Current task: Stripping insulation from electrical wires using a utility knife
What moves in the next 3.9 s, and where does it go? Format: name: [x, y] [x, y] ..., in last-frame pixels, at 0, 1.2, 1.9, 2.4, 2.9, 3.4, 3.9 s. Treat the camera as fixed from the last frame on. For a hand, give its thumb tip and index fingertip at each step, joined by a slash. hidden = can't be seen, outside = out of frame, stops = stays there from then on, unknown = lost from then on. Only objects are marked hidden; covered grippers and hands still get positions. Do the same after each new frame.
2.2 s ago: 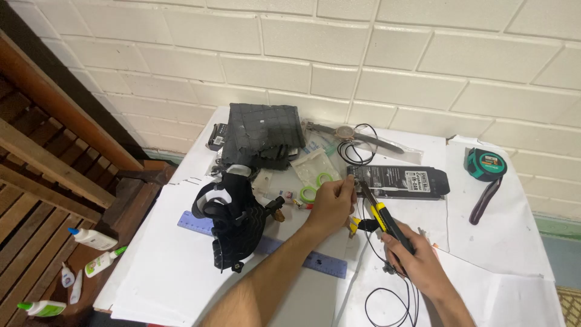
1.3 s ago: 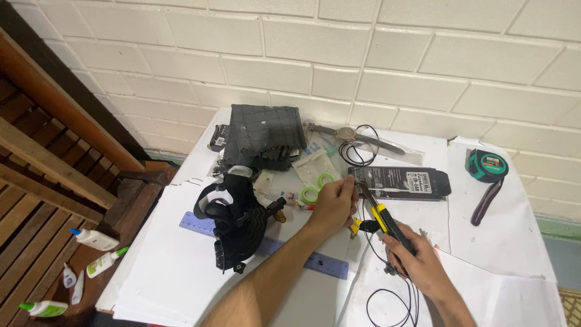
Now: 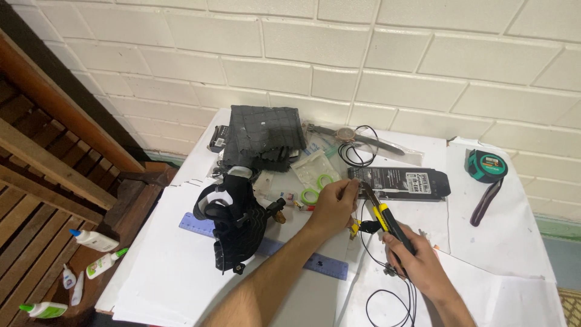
left hand: [357, 180]/[355, 202] [358, 183]/[360, 199] [360, 185]/[353, 203] [363, 193]/[358, 204] stops

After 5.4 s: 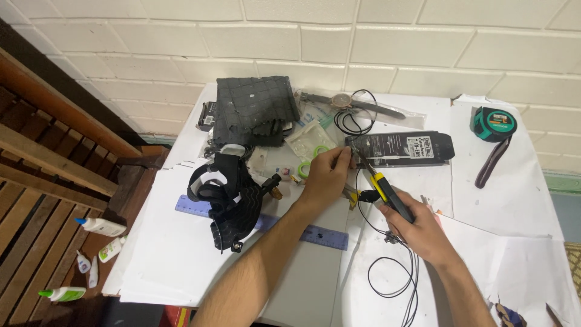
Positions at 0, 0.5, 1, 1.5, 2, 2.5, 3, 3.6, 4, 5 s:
left hand: [347, 149]/[356, 168] [347, 149]/[353, 169] [352, 150]/[352, 171] [349, 148]/[353, 172] [351, 149]/[354, 171] [352, 150]/[350, 170] [354, 150]/[351, 169] [354, 151]/[350, 170] [355, 153]/[350, 172] [357, 158]/[353, 173]
right hand: [379, 209]/[380, 218] [381, 208]/[380, 217] [382, 207]/[376, 192] stops

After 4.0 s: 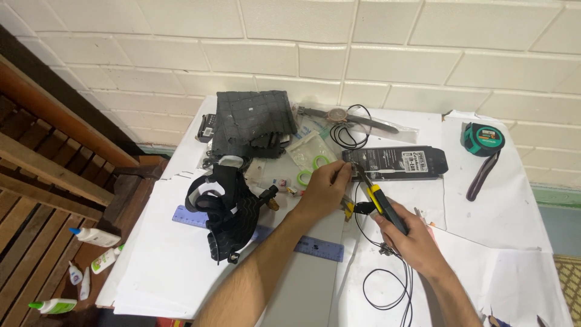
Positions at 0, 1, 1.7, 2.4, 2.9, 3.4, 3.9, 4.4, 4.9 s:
right hand: [377, 217]/[372, 201] [377, 217]/[372, 205] [376, 217]/[370, 202] [377, 218]/[371, 205] [377, 218]/[370, 203] [376, 218]/[370, 200] [375, 216]/[377, 226] [378, 213]/[372, 227] [378, 211]/[373, 227]

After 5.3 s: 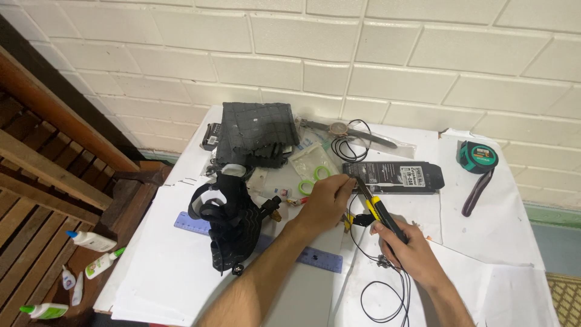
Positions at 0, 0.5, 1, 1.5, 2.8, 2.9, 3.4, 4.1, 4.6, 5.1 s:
left hand: [354, 181]/[340, 199] [354, 180]/[347, 198] [354, 179]/[348, 200] [354, 178]/[350, 200] [355, 182]/[346, 198] [357, 187]/[356, 201] [357, 187]/[354, 196] [342, 192]/[354, 189] [336, 192]/[351, 192] [355, 188]/[351, 189]

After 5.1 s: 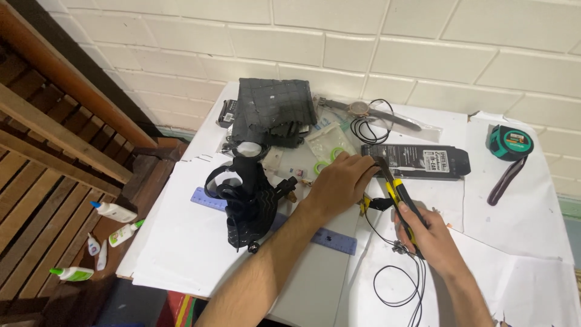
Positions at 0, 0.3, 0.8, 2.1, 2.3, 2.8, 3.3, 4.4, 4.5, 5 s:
right hand: [400, 204]/[394, 228] [400, 206]/[396, 230] [400, 207]/[395, 231] [414, 197]/[389, 226] [414, 196]/[388, 225] [412, 196]/[389, 226] stops

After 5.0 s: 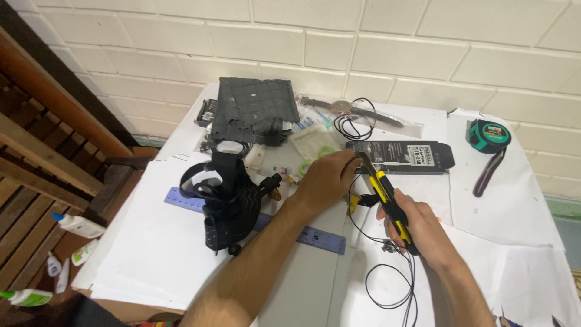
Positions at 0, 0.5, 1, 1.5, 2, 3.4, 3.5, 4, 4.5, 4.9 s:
left hand: [359, 162]/[350, 172] [357, 161]/[352, 171] [358, 160]/[349, 172] [358, 160]/[352, 171] [358, 161]/[349, 172] [362, 158]/[350, 177] [361, 157]/[353, 176] [360, 156]/[357, 179] [353, 150]/[361, 171] [355, 151]/[360, 171]
right hand: [396, 188]/[380, 222] [399, 188]/[379, 222] [399, 187]/[381, 223] [398, 188]/[382, 223] [399, 188]/[382, 225] [399, 187]/[383, 224] [399, 186]/[384, 226] [401, 186]/[389, 232] [400, 188]/[385, 226] [400, 187]/[384, 227]

